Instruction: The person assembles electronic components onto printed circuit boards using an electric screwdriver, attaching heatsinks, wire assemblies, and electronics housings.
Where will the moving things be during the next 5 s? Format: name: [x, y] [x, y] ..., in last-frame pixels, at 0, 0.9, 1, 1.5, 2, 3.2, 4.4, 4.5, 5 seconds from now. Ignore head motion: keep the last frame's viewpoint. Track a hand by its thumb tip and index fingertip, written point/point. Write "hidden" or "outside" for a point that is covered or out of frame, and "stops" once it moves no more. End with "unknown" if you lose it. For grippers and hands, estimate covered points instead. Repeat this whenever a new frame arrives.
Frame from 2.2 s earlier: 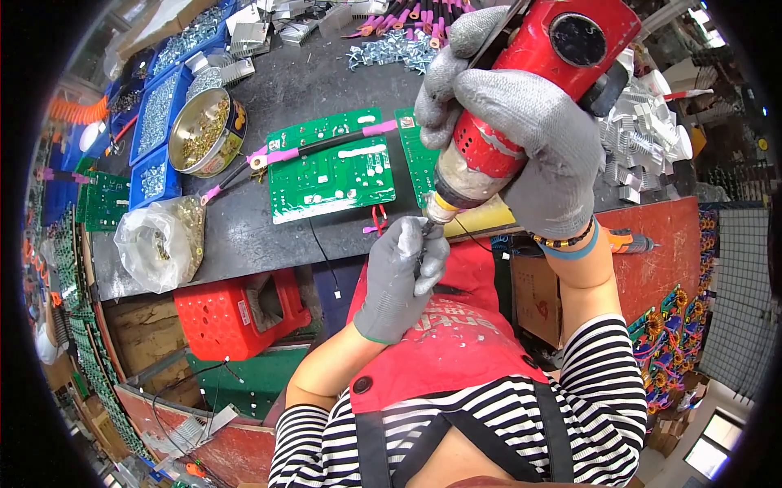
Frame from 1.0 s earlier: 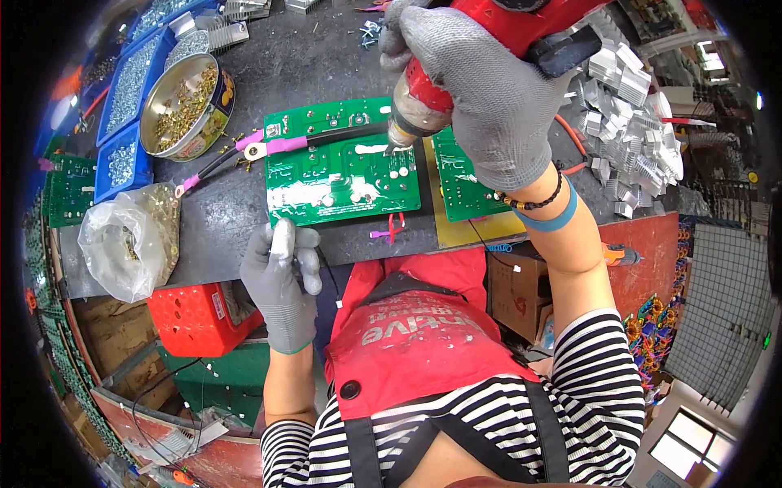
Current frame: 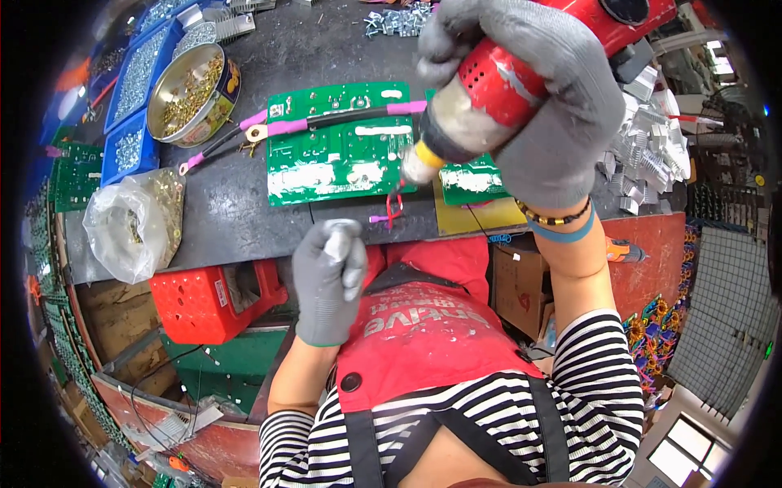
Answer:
red power screwdriver: [519, 67] [595, 157] [588, 137] [424, 23] [402, 32] [605, 167] [488, 11] [510, 25] [545, 87]
left hand: [342, 229]/[357, 229] [392, 236]/[429, 239] [385, 229]/[417, 224] [267, 209]/[283, 203] [270, 199]/[281, 198] [390, 243]/[420, 241] [354, 230]/[366, 229] [347, 219]/[364, 222] [366, 205]/[392, 225]
right hand: [484, 1]/outside [543, 181]/[515, 132] [543, 152]/[507, 107] outside outside [579, 188]/[548, 132] outside outside [431, 100]/[397, 65]

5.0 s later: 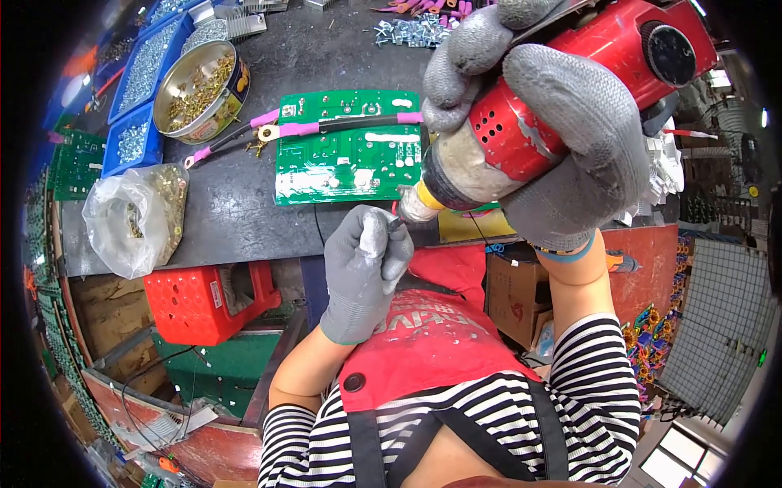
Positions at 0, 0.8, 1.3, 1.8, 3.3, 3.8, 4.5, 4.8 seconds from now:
red power screwdriver: [550, 107] [565, 118] [478, 3] outside [506, 1] [568, 152] [442, 2] outside
left hand: [370, 213]/[395, 233] [392, 219]/[402, 233] [332, 238]/[350, 222] [271, 210]/[280, 203] [279, 231]/[288, 214] [366, 246]/[396, 256] [308, 242]/[314, 219] [269, 219]/[277, 209]
right hand: [445, 116]/[415, 81] [498, 62]/[462, 53] outside outside outside [545, 139]/[480, 75] outside outside

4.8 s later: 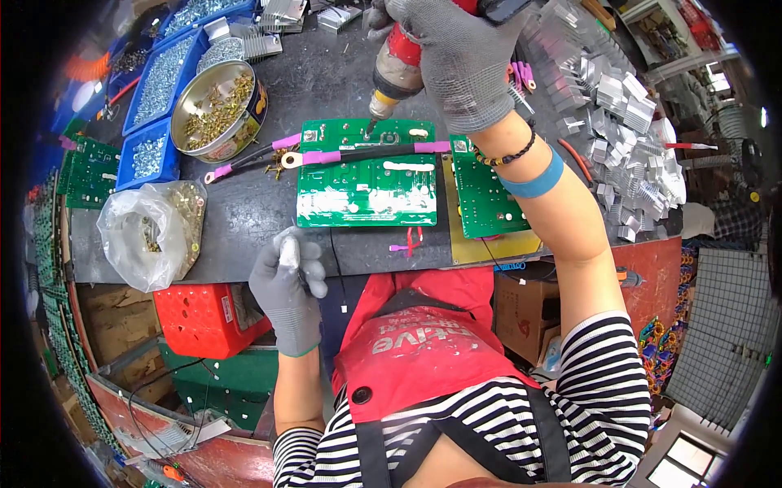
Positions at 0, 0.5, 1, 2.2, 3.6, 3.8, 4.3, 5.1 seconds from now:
red power screwdriver: [419, 30] [383, 35] [441, 23] [646, 228] [646, 163] [617, 140] [614, 146] [636, 238]
left hand: [289, 239]/[296, 230] [295, 221]/[301, 211] [292, 240]/[298, 227] [474, 274]/[489, 284] [454, 266]/[453, 248] [436, 233]/[435, 228] [445, 226]/[441, 223] [462, 274]/[466, 272]
right hand: outside [348, 9]/outside [396, 14]/[398, 1] [643, 218]/[641, 173] [653, 113]/[663, 111] [616, 103]/[626, 100] [626, 124]/[638, 112] [626, 241]/[612, 202]

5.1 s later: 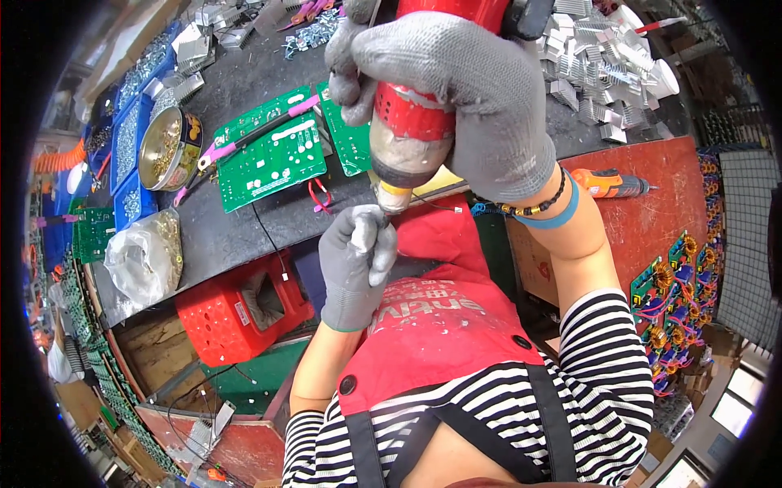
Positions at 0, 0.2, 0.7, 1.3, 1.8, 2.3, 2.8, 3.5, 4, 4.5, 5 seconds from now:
red power screwdriver: [430, 67] [425, 76] [430, 71] [493, 34] [478, 13] [477, 25] [501, 24] [410, 74] [423, 81] outside outside
left hand: [365, 214]/[380, 214] [360, 217]/[393, 229] [357, 215]/[390, 227] [373, 206]/[392, 192] [340, 186]/[353, 185] [341, 182]/[350, 179] [354, 214]/[359, 203] [355, 214]/[377, 197] [347, 211]/[379, 191] [366, 218]/[375, 197] [331, 190]/[341, 184]
right hand: [369, 76]/[346, 50] [361, 73]/[340, 58] [372, 73]/[344, 50] [448, 4]/[422, 9] outside outside outside [313, 100]/[326, 80] [339, 130]/[342, 88] outside outside

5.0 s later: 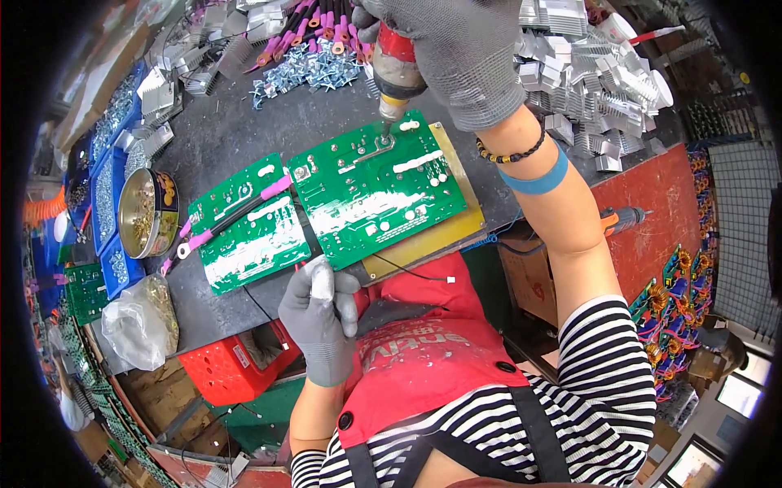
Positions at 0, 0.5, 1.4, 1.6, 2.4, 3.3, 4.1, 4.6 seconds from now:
red power screwdriver: [403, 27] [398, 30] [421, 104] [372, 255] [438, 64] [371, 37] [318, 5] hidden
left hand: [319, 268]/[328, 256] [325, 263]/[329, 251] [322, 291]/[343, 284] [328, 308]/[366, 299] [342, 287]/[359, 269] [328, 262]/[341, 256] [315, 266]/[321, 255] [267, 326]/[301, 320]
right hand: outside outside outside [291, 164]/[288, 110] [330, 15]/[336, 9] outside [269, 52]/[271, 38] [567, 162]/[570, 164]

